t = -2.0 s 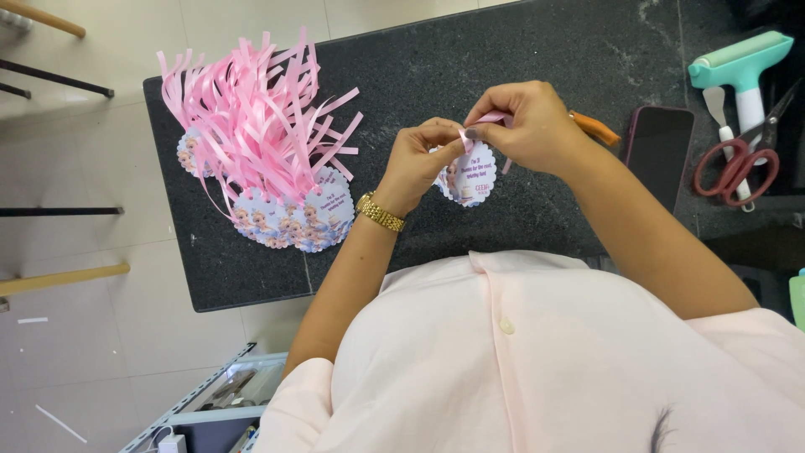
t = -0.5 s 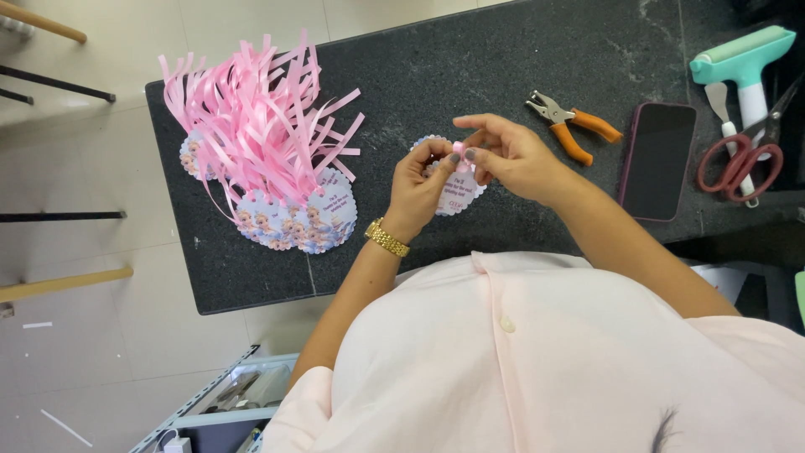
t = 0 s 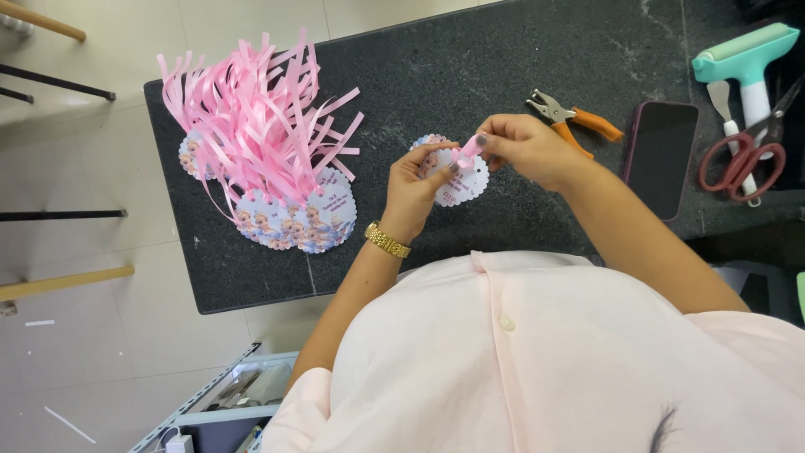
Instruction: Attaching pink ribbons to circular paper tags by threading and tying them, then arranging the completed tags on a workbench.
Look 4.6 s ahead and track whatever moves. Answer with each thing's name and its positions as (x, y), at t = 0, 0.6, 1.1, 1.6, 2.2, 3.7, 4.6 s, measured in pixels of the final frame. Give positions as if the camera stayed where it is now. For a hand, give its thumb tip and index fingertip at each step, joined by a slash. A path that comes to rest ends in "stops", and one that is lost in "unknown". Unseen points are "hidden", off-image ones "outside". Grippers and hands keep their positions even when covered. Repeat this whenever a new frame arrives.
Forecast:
scalloped paper tag with pink ribbon: (449, 176) (435, 159) (443, 158) (439, 160) (444, 165) (422, 157) (431, 167)
left hand: (458, 166)/(453, 143) (436, 159)/(441, 151) (433, 152)/(443, 151) (449, 157)/(451, 152) (447, 164)/(454, 180) (424, 152)/(422, 156) (444, 158)/(440, 141)
right hand: (476, 139)/(474, 151) (525, 121)/(538, 137) (477, 159)/(467, 183) (497, 126)/(490, 146) (486, 136)/(472, 145) (472, 164)/(467, 175) (481, 143)/(449, 114)

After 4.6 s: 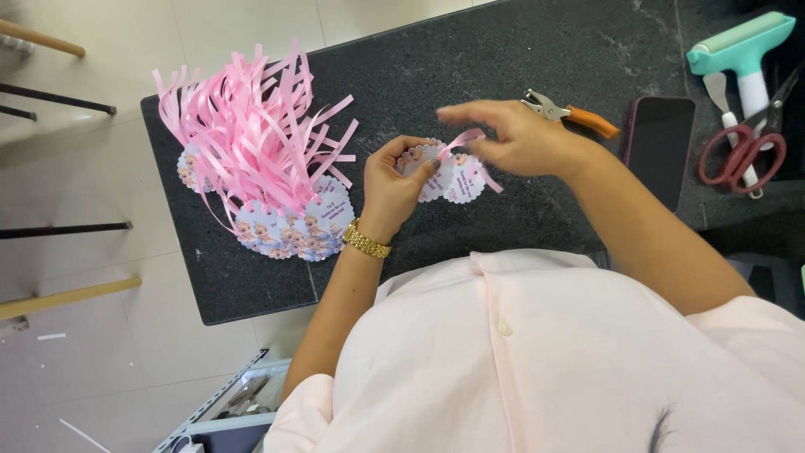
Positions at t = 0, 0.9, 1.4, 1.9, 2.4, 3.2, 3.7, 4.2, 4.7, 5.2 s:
scalloped paper tag with pink ribbon: (425, 171) (427, 170) (437, 167) (427, 170) (430, 180) (438, 183) (423, 184) (377, 206) (401, 233) (418, 195)
small stack of paper tags without ribbons: (460, 177) (460, 177) (460, 177) (460, 177) (460, 177) (460, 177) (460, 177) (440, 176) (560, 166) (533, 177)
left hand: (438, 161)/(433, 144) (441, 167)/(442, 162) (440, 174)/(442, 182) (422, 164)/(427, 172) (448, 167)/(441, 148) (440, 155)/(445, 162) (423, 157)/(427, 153) (364, 189)/(367, 185) (382, 200)/(387, 205) (390, 160)/(398, 165)
right hand: (473, 145)/(440, 117) (453, 150)/(442, 159) (451, 163)/(462, 168) (452, 167)/(450, 159) (462, 150)/(457, 155) (451, 131)/(445, 140) (418, 123)/(421, 134) (417, 209)/(404, 182) (501, 176)/(495, 154) (415, 196)/(414, 163)

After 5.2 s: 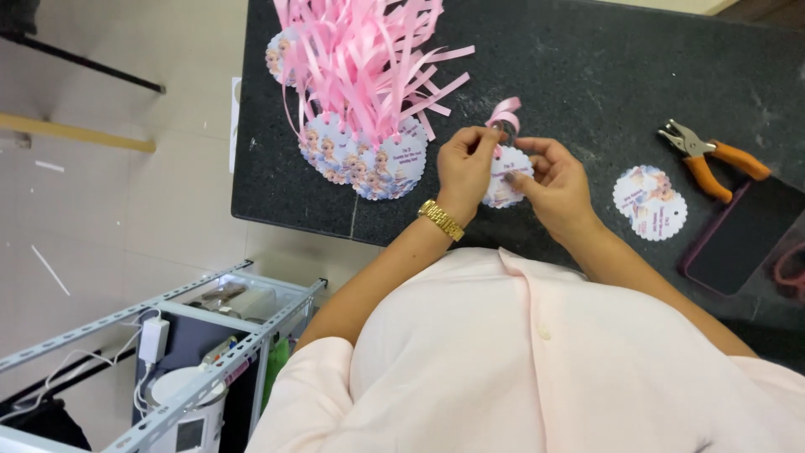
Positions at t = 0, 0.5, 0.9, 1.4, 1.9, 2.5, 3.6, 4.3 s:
scalloped paper tag with pink ribbon: (506, 176) (548, 153) (549, 157) (549, 157) hidden hidden hidden hidden
scalloped paper tag with pink ribbon: (400, 154) (401, 158) (402, 162) (540, 92) (542, 165) hidden hidden hidden
scalloped paper tag with pink ribbon: hidden hidden hidden (401, 183) (440, 204) (542, 166) hidden hidden
scalloped paper tag with pink ribbon: hidden hidden hidden hidden hidden (458, 214) (550, 164) hidden
scalloped paper tag with pink ribbon: hidden hidden hidden hidden hidden (406, 184) (424, 189) (581, 113)
left hand: (497, 129)/(503, 138) (431, 115)/(414, 85) (405, 183)/(380, 162) (382, 188)/(384, 175) (424, 206)/(412, 187) (440, 215)/(435, 177) (404, 196)/(405, 175) (430, 181)/(417, 135)
right hand: (504, 176)/(514, 143) (556, 155)/(568, 134) (449, 178)/(450, 143) (575, 78)/(569, 68) (457, 191)/(463, 171) (556, 172)/(583, 144) (442, 197)/(437, 159) (588, 127)/(599, 80)

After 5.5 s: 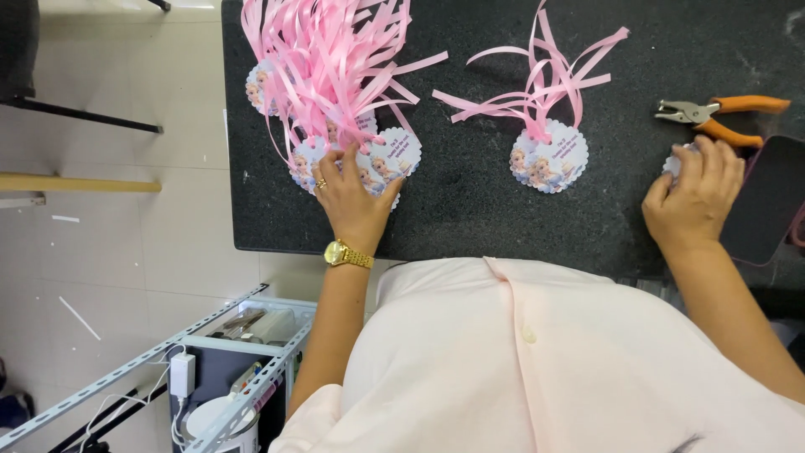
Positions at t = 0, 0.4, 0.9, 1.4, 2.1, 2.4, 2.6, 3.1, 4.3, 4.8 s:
small stack of paper tags without ribbons: (682, 165) (712, 176) stops
scalloped paper tag with pink ribbon: (550, 155) (545, 140) (607, 117) (607, 117) hidden hidden hidden hidden hidden hidden
scalloped paper tag with pink ribbon: (392, 155) (395, 154) (409, 159) (615, 60) (623, 117) (623, 117) hidden hidden hidden hidden
scalloped paper tag with pink ribbon: hidden hidden hidden (389, 174) (517, 161) (624, 74) (619, 116) hidden hidden hidden
scalloped paper tag with pink ribbon: hidden hidden hidden hidden (511, 176) (501, 167) (502, 169) (639, 102) hidden hidden
scalloped paper tag with pink ribbon: hidden hidden hidden hidden (387, 195) (387, 195) (387, 195) (383, 194) (620, 104) (619, 114)
scalloped paper tag with pink ribbon: hidden hidden hidden hidden hidden hidden hidden hidden (336, 170) (442, 157)
left hand: (400, 180)/(356, 146) (407, 177)/(372, 147) (417, 184)/(386, 147) (405, 191)/(356, 161) (508, 189)/(508, 137) (496, 183)/(489, 138) (498, 186)/(489, 138) (437, 193)/(423, 171) (352, 181)/(312, 167) (442, 170)/(415, 144)
right hand: (672, 178)/(677, 151) (518, 147)/(527, 116) (427, 169)/(418, 125) (632, 47)/(637, 14) (544, 150)/(547, 146) (654, 70)/(662, 73) (653, 115)/(682, 99) (657, 92)/(687, 71) (645, 87)/outside (457, 163)/(462, 136)

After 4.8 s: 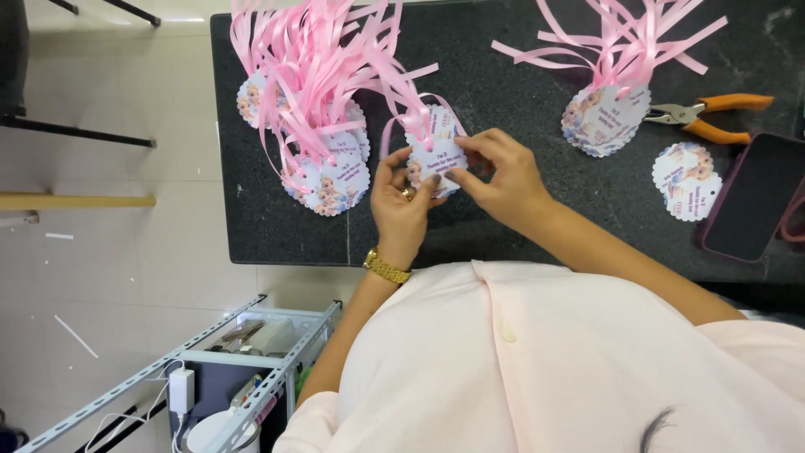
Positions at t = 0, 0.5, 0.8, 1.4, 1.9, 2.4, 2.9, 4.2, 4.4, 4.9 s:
scalloped paper tag with pink ribbon: (436, 164) (468, 168) (543, 83) (601, 117) (601, 117) hidden hidden hidden hidden hidden
scalloped paper tag with pink ribbon: hidden hidden (498, 145) (563, 59) (500, 88) (500, 88) (500, 88) hidden hidden hidden
scalloped paper tag with pink ribbon: (434, 126) (434, 127) (434, 127) (434, 127) (423, 129) (484, 92) (496, 77) (503, 84) hidden hidden
scalloped paper tag with pink ribbon: hidden hidden hidden (416, 143) (368, 174) (387, 181) (450, 149) (482, 136) (488, 95) (506, 82)
left hand: (436, 176)/(409, 151) (471, 189)/(443, 142) (482, 166)/(475, 122) (405, 155)/(397, 149) (358, 189)/(343, 179) (370, 188)/(363, 182) (429, 152)/(432, 140) (470, 130)/(461, 101) (476, 96)/(464, 55) (493, 96)/(466, 40)
right hand: (451, 169)/(456, 142) (492, 154)/(492, 148) (584, 75)/(576, 69) (592, 47)/(603, 46) (416, 143)/(403, 89) (489, 76)/(472, 84) (503, 52)/(502, 73) unknown

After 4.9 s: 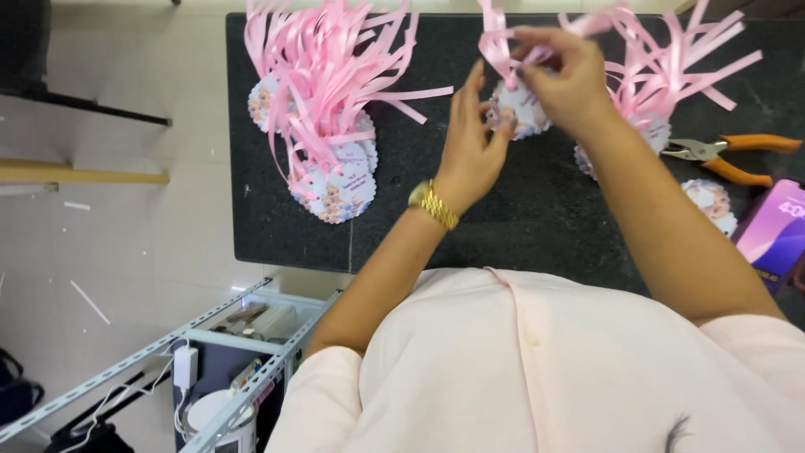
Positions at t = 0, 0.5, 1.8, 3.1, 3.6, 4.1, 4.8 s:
scalloped paper tag with pink ribbon: (342, 189) (341, 187) (504, 123) (498, 133) hidden hidden hidden
scalloped paper tag with pink ribbon: hidden hidden hidden (327, 187) (354, 196) (412, 169) (504, 126)
scalloped paper tag with pink ribbon: hidden hidden hidden hidden (301, 190) (323, 182) (377, 197)
left hand: (505, 122)/(481, 65) (366, 203)/(318, 187) (496, 135)/(494, 111) (353, 209)/(307, 192) (373, 217)/(326, 197) (348, 189)/(286, 163) (389, 204)/(362, 177)
right hand: (519, 68)/(515, 32) (423, 70)/(419, 44) (568, 70)/(567, 69) (447, 13)/outside (441, 157)/(445, 135) unknown

